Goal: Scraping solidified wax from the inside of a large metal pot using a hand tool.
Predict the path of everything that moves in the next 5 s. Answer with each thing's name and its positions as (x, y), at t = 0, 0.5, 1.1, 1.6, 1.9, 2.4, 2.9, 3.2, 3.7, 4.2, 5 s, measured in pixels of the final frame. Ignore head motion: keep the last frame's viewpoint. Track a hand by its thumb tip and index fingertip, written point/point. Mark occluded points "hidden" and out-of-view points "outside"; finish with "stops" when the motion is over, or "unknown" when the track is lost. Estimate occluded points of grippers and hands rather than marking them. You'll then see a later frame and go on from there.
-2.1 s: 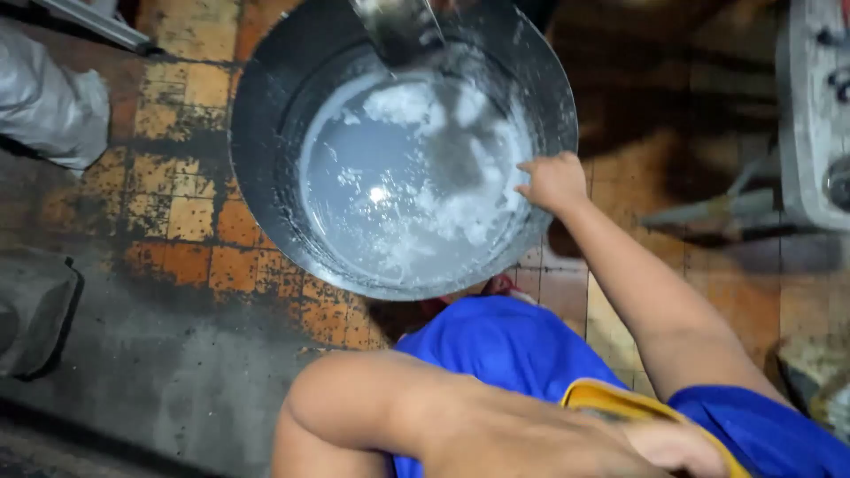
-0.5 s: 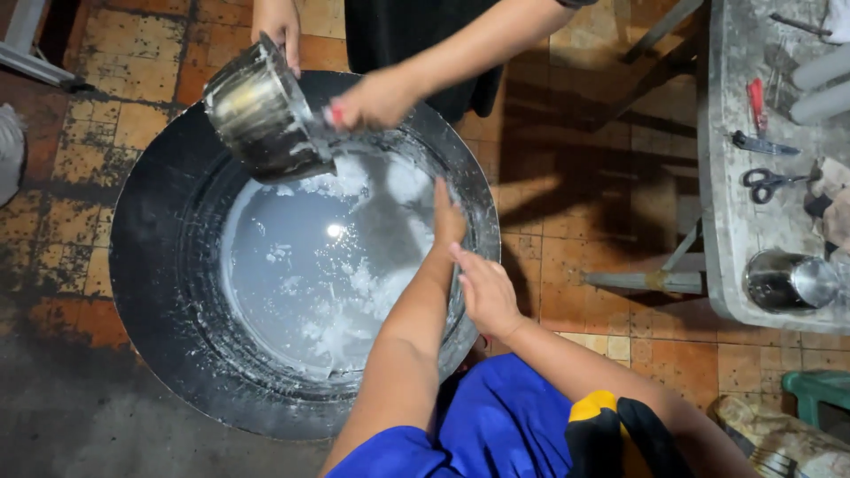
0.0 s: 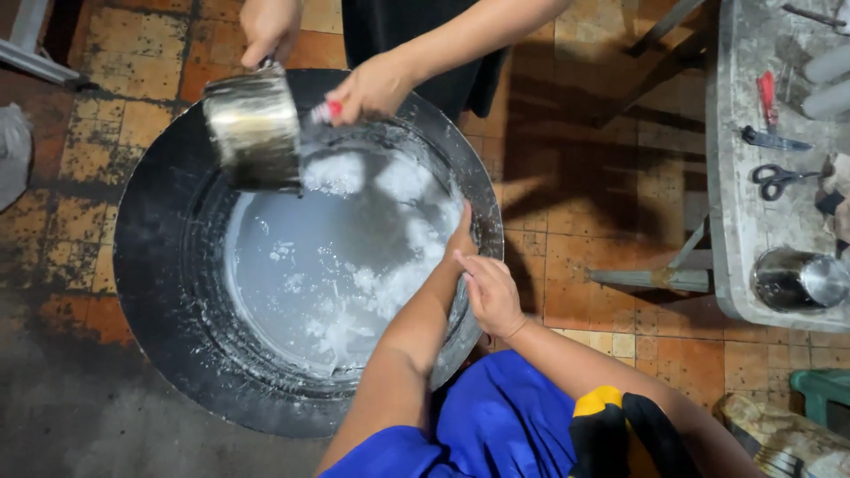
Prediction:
red-handled metal scraper: (325, 113) (325, 113) (325, 113) (365, 247) (325, 319) (276, 402) (316, 371) (328, 361) (342, 350) (353, 358) (350, 357)
left hand: (468, 240)/(467, 199) (397, 282)/(376, 298) (289, 359)/(288, 356) (279, 363)/(279, 352) (275, 340)/(279, 332) (353, 344)/(357, 337) (321, 369)/(322, 371) (332, 373)/(331, 376) (335, 360)/(334, 364) (351, 363)/(346, 371) (341, 369)/(334, 372)
right hand: (464, 274)/(456, 254) (460, 282)/(443, 251) (412, 294)/(421, 279) (413, 193)/(412, 181) (413, 227)/(409, 212) (385, 339)/(370, 322) (483, 253)/(494, 213) stops

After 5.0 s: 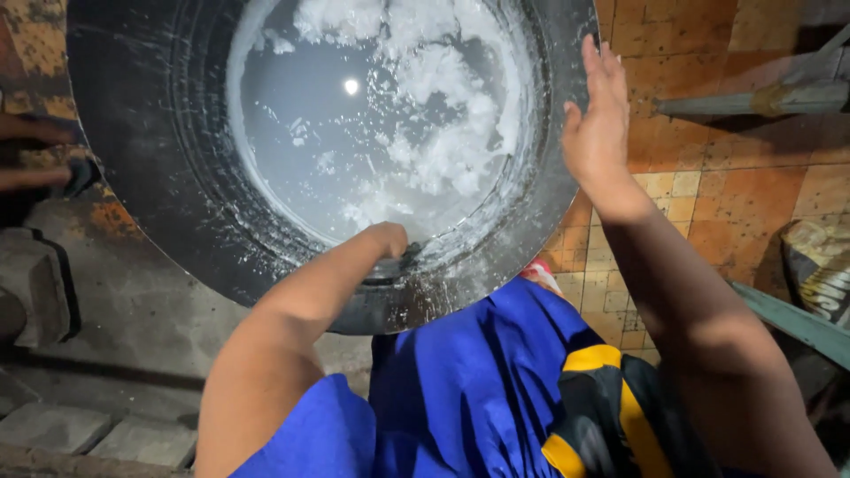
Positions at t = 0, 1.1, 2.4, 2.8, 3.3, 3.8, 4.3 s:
red-handled metal scraper: (408, 250) (422, 242) (465, 228) (481, 221) (496, 207) (424, 179) hidden
left hand: (395, 252)/(388, 255) (406, 241)/(403, 246) (453, 236)/(455, 232) (465, 233)/(463, 231) (484, 219)/(485, 217) (423, 186)/(421, 182) (361, 256)/(364, 255)
right hand: (576, 105)/(591, 38) (577, 105)/(589, 37) (577, 102)/(589, 33) (577, 101)/(588, 35) (581, 105)/(590, 37) (586, 109)/(581, 45) (592, 97)/(592, 33)

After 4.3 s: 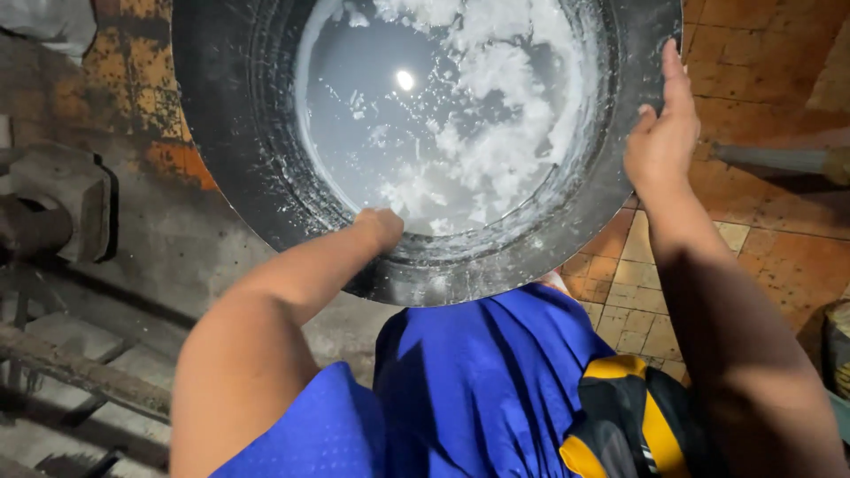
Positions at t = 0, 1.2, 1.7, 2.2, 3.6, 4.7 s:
left hand: (390, 234)/(393, 234) (384, 233)/(384, 233) (371, 223)/(370, 220) (356, 226)/(358, 226) (347, 182)/(334, 181) (343, 195)/(336, 193)
right hand: (659, 113)/(673, 47) (671, 101)/(703, 66) (616, 207)/(648, 184) (617, 207)/(604, 232) (545, 271)/(522, 281) (546, 272)/(520, 295)

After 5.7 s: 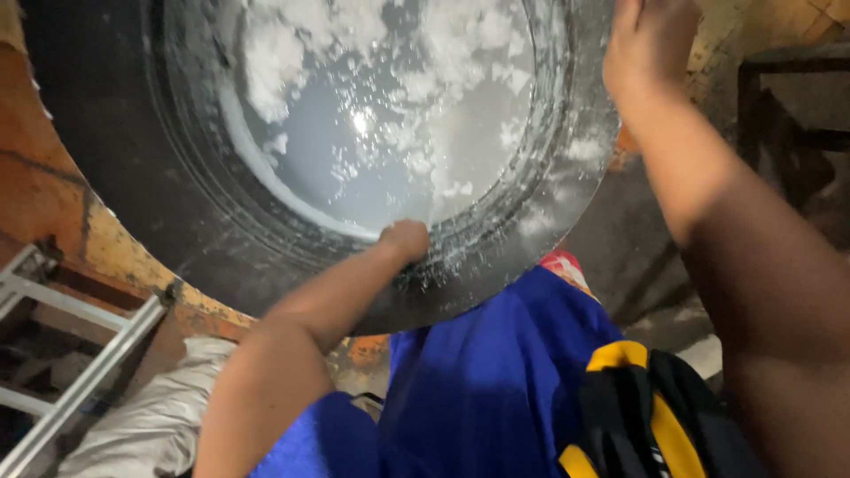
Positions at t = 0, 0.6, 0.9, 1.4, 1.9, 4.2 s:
red-handled metal scraper: hidden hidden hidden hidden (369, 227) (255, 234)
left hand: (419, 238)/(418, 242) (390, 249)/(395, 247) (399, 244)/(400, 245) (373, 241)/(374, 240) (365, 220)/(363, 213) (259, 257)/(243, 234)
right hand: outside/(662, 18) (635, 10)/(660, 25) outside/(656, 29) outside/(652, 20) outside/(630, 19) unknown

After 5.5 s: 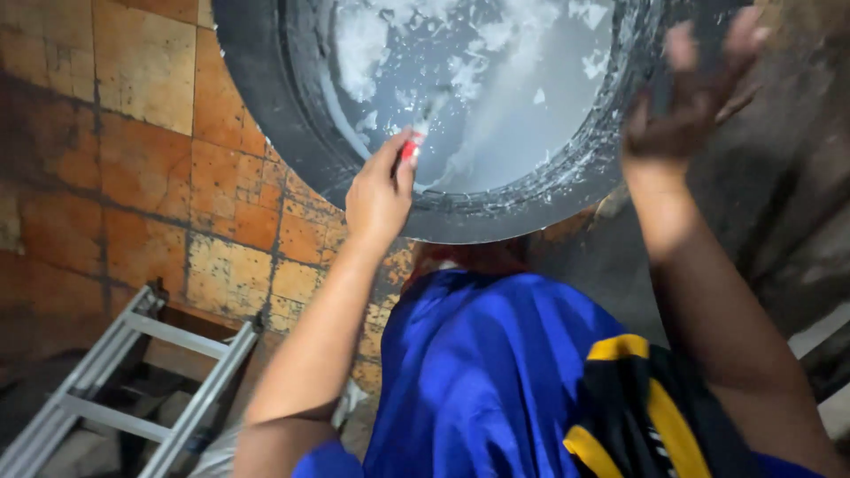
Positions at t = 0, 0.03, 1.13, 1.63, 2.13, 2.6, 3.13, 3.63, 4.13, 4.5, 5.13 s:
red-handled metal scraper: (416, 137) (414, 152) (425, 161) (405, 182) (386, 178) (366, 173) hidden hidden hidden (344, 118) (343, 90)
left hand: (412, 160)/(409, 137) (414, 164)/(414, 149) (432, 169)/(406, 158) (405, 179)/(400, 174) (384, 182)/(383, 173) (368, 156)/(365, 158) (362, 141)/(362, 138) (344, 130)/(343, 122) (345, 96)/(338, 91) (341, 109)/(333, 105) (335, 83)/(332, 88)
right hand: (649, 72)/(670, 42) (657, 71)/(703, 37) unknown

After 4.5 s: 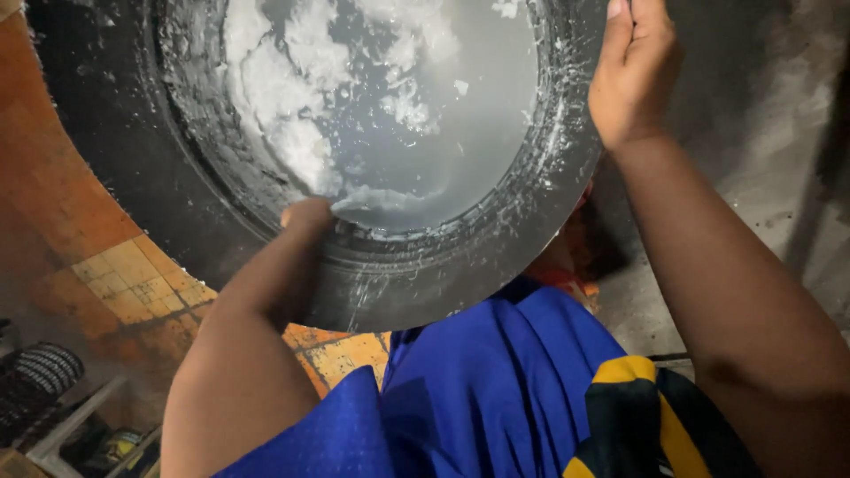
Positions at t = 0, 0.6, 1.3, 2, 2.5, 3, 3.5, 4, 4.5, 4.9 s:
red-handled metal scraper: (339, 226) (323, 205) (306, 182) (347, 216) (379, 242) (422, 241) (339, 166) (331, 194) (268, 195) (269, 186)
left hand: (331, 223)/(324, 222) (312, 208)/(314, 210) (303, 200)/(302, 202) (290, 179)/(292, 180) (369, 244)/(366, 241) (414, 234)/(411, 243) (341, 181)/(340, 168) (330, 197)/(332, 185) (279, 204)/(274, 200) (281, 193)/(275, 186)
right hand: (624, 4)/(618, 32) (626, 1)/(613, 8) (630, 5)/(629, 13) (624, 8)/outside (628, 11)/(622, 43) (626, 9)/outside (621, 6)/outside outside outside outside

